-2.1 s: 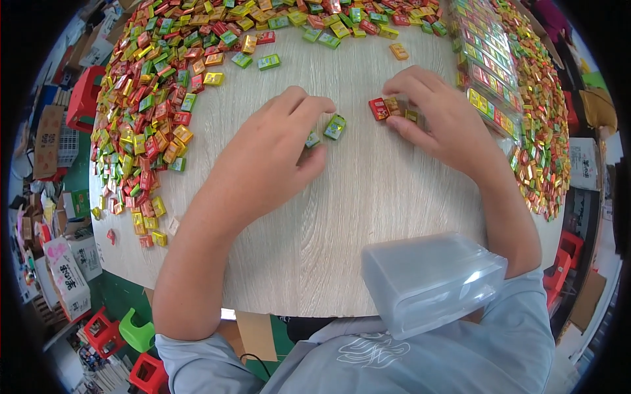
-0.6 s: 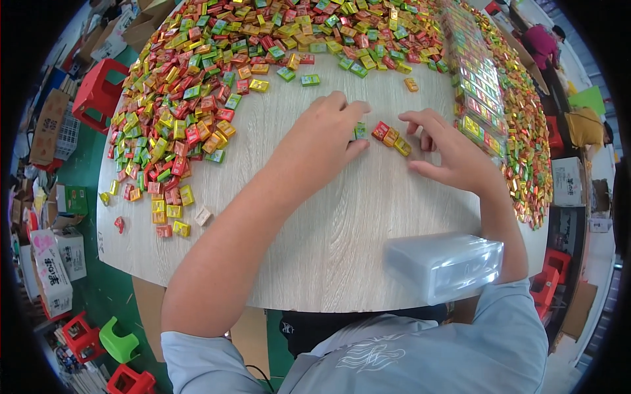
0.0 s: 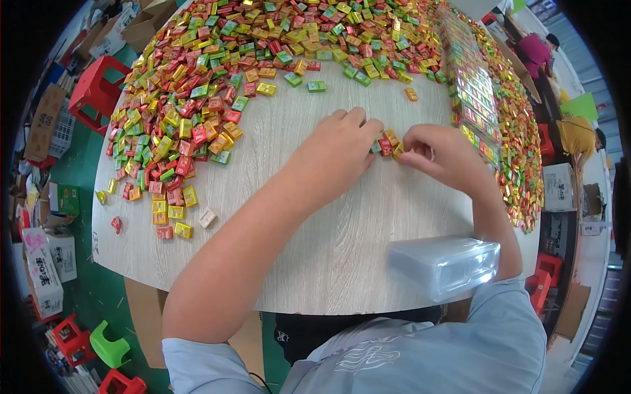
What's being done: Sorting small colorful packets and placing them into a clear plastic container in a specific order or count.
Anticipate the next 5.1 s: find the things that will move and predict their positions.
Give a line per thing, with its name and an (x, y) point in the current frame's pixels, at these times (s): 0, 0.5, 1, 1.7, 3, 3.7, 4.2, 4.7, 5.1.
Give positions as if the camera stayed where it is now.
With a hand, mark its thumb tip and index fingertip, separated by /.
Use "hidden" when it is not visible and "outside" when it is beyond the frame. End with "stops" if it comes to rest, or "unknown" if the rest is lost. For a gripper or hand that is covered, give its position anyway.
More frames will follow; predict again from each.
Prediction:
green packet: hidden (335, 146) (335, 146) (346, 151) hidden hidden (345, 158) (349, 155) (381, 182)
green packet: (376, 147) (375, 144) (375, 144) (375, 144) (366, 159) (364, 154) (364, 153) (364, 152) (354, 147)
red packet: (385, 147) (385, 147) (385, 147) (385, 147) (385, 147) (377, 153) (376, 153) (375, 150) (363, 146)
orange packet: (391, 138) (391, 138) (391, 138) (391, 138) (402, 142) (386, 151) (386, 151) (385, 149) (374, 146)
yellow packet: (398, 151) (404, 152) (404, 152) (402, 153) (416, 145) (396, 150) (397, 150) (397, 148) (389, 143)
yellow packet: hidden (372, 69) (376, 68) (355, 149) hidden (356, 158) (353, 154) (351, 152) (343, 148)
left hand: (367, 155)/(377, 129) (344, 153)/(349, 117) unknown
right hand: (408, 157)/(410, 145) (378, 81)/(380, 73) (384, 79)/(382, 66) (402, 155)/(403, 129) (413, 158)/(399, 135) (388, 163)/(376, 140) (400, 111)/(393, 95) (395, 160)/(388, 139) (380, 154)/(376, 138)

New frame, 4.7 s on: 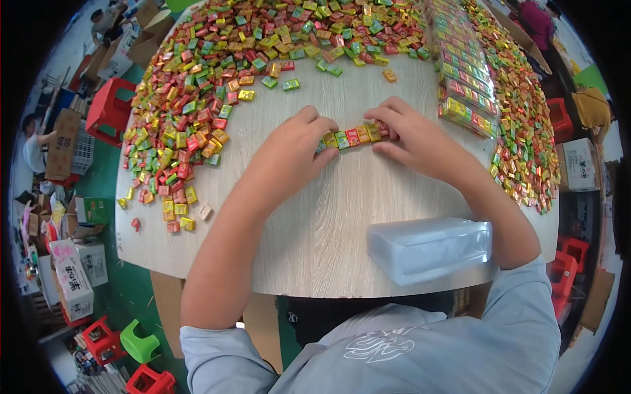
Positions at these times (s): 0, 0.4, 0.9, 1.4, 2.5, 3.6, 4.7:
stack of clear plastic trays: (430, 249) (430, 249) (430, 249) (430, 249) (407, 227) (381, 193) (390, 203)
green packet: (320, 145) (333, 159) (353, 183) (378, 214) (338, 195) hidden (327, 171)
green packet: (342, 140) (334, 136) (375, 175) (433, 240) (404, 217) hidden (396, 199)
red packet: (353, 137) (344, 135) (370, 127) (445, 237) (418, 213) hidden (409, 195)
orange packet: (363, 134) (355, 132) (386, 127) (459, 237) (434, 214) hidden (422, 197)
yellow packet: (374, 132) (368, 128) (403, 126) (476, 240) (452, 216) hidden hidden
yellow packet: (331, 142) (325, 139) hidden hidden (385, 216) hidden (378, 201)
clear plastic tray: hidden hidden hidden (447, 236) (409, 214) hidden (396, 191)
left hand: (331, 153)/(330, 132) (341, 146)/(340, 124) (365, 147)/(362, 121) (426, 246)/(432, 215) (381, 235)/(347, 179) (342, 187)/(330, 153) (363, 210)/(337, 166)
right hand: (378, 144)/(368, 125) (363, 140)/(358, 125) (392, 143)/(389, 117) (456, 250)/(463, 220) (441, 245)/(452, 210) (461, 201)/(453, 181) (441, 214)/(437, 194)

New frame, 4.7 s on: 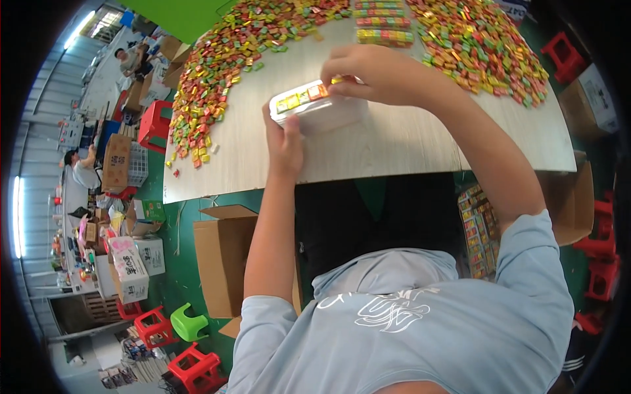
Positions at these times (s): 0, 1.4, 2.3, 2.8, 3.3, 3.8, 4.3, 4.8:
stack of clear plastic trays: (317, 108) (333, 109) (337, 108) (333, 111) stops
green packet: (282, 105) (314, 119) (379, 51) (368, 36) hidden hidden hidden hidden
green packet: (304, 97) (338, 113) (400, 48) (384, 35) hidden hidden hidden hidden
red packet: (314, 93) (349, 109) (410, 46) (391, 35) hidden hidden hidden hidden
orange packet: (323, 90) (358, 105) hidden hidden hidden hidden hidden hidden
yellow packet: (293, 101) (326, 116) (390, 50) (377, 35) hidden hidden hidden hidden
clear plastic tray: (311, 96) (326, 103) (390, 45) (379, 34) (379, 39) (383, 32) stops
left hand: (287, 111)/(278, 96) (321, 135)/(312, 104) (322, 135)/(311, 104) (307, 137)/(299, 99) outside (289, 31)/(289, 21) (296, 80)/(296, 63) (282, 99)/(278, 84)
right hand: (334, 93)/(333, 84) (393, 109)/(380, 95) (428, 53)/(421, 45) (406, 44)/(398, 32) (407, 62)/(400, 40) (400, 61)/(391, 43) (327, 75)/(319, 66) (332, 69)/(327, 61)

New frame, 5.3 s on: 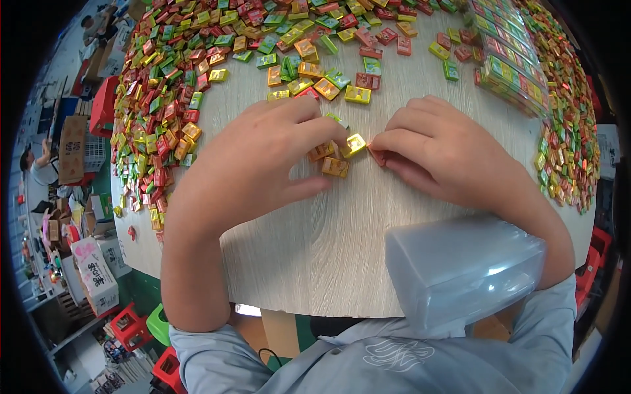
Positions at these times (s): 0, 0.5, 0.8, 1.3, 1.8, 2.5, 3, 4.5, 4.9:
orange packet: (335, 167) (367, 166) (366, 172) (366, 172) (355, 183) (361, 183) (360, 181) (369, 186) (369, 186)
yellow packet: (353, 145) (374, 141) (370, 146) (387, 165) (386, 166) (385, 167) (392, 170) (389, 178) (386, 176)
red packet: (378, 155) (387, 147) (392, 152) (401, 163) (401, 165) (402, 167) (408, 166) (406, 177) (402, 174)
green packet: (335, 121) (335, 121) (335, 121) (335, 121) (330, 148) (339, 185) (337, 174) (342, 182) (342, 182)
orange packet: (320, 152) (348, 157) (342, 154) (318, 178) (294, 202) (294, 202) (294, 202) (294, 202) (292, 210)
left hand: (320, 180)/(335, 142) (350, 172)/(349, 144) (339, 168)/(339, 147) (317, 179)/(316, 150) (323, 165)/(331, 136) (342, 194)/(350, 168) (340, 185)/(345, 164) (308, 177)/(300, 158) (301, 224)/(295, 171)
right hand: (393, 162)/(384, 145) (387, 159)/(383, 137) (393, 161)/(385, 145) (401, 185)/(384, 155) (384, 191)/(365, 167) (406, 185)/(393, 154) (412, 184)/(398, 156) (396, 200)/(383, 167) (388, 115)/(372, 85)

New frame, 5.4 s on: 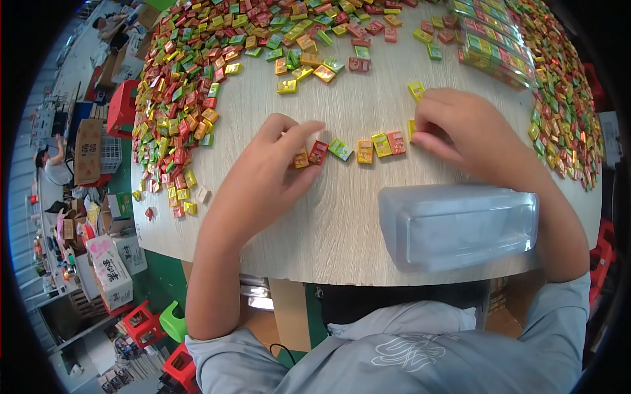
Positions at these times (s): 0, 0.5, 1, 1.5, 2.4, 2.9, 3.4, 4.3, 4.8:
stack of clear plastic trays: (457, 227) (457, 227) (457, 227) (457, 227) (437, 225) (419, 222) (418, 225) (415, 231) (457, 223)
clear plastic tray: (471, 231) (471, 231) (471, 231) (471, 231) (440, 217) (419, 211) (421, 212) (423, 212) (510, 111)
orange packet: (365, 152) (364, 153) (373, 145) (480, 246) hidden hidden hidden hidden hidden
yellow packet: (382, 145) (379, 148) (385, 143) (488, 235) hidden hidden hidden hidden hidden
red packet: (396, 143) (394, 147) (399, 140) (507, 234) hidden hidden hidden hidden hidden
green packet: (340, 150) (348, 151) (359, 149) hidden hidden hidden hidden hidden (505, 108)
red packet: (317, 153) (337, 160) hidden hidden hidden hidden hidden (393, 212) (494, 103)
orange packet: (301, 158) hidden hidden hidden hidden hidden hidden (374, 217) (485, 99)
yellow packet: (412, 130) (407, 141) (413, 141) (522, 237) hidden hidden hidden hidden hidden
left hand: (312, 169)/(320, 129) (350, 174)/(344, 137) (363, 162)/(359, 136) (431, 250)/(458, 209) (435, 240)/(435, 162) (410, 217)/(394, 155) (420, 229)/(365, 137) (402, 225)/(408, 170) (435, 216)/(404, 112)
right hand: (426, 137)/(434, 127) (404, 167)/(387, 126) (400, 157)/(394, 129) (492, 252)/(510, 212) (449, 269)/(453, 193) (438, 246)/(458, 197) (394, 213)/(400, 156) (458, 227)/(466, 212) (515, 126)/(523, 120)

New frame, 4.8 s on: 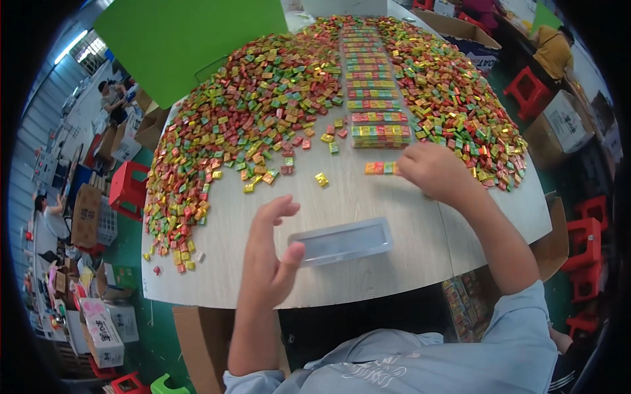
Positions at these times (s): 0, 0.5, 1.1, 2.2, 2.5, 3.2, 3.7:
clear plastic tray: (391, 168) (380, 160) stops
green packet: (388, 168) (376, 160) (376, 161) (376, 161) (376, 161) hidden hidden
red packet: (380, 168) (367, 160) (369, 160) (369, 160) (369, 160) hidden hidden
orange packet: (371, 168) (359, 159) (360, 160) (360, 160) (360, 160) hidden hidden
yellow packet: (321, 179) (321, 179) (321, 179) (321, 179) (321, 179) (321, 179) (279, 209)
left hand: (311, 240)/(291, 196) (343, 131)/(339, 125) (339, 119)/(337, 108) (343, 145)/(344, 120) (322, 173)/(328, 143) (271, 210)/(272, 188) (275, 219)/(279, 199)
right hand: (402, 177)/(406, 169) (389, 172)/(390, 164) (409, 127)/(417, 114) (429, 140)/(429, 130) (433, 138)/(431, 129) (337, 191)/(323, 183) (323, 205)/(312, 195)

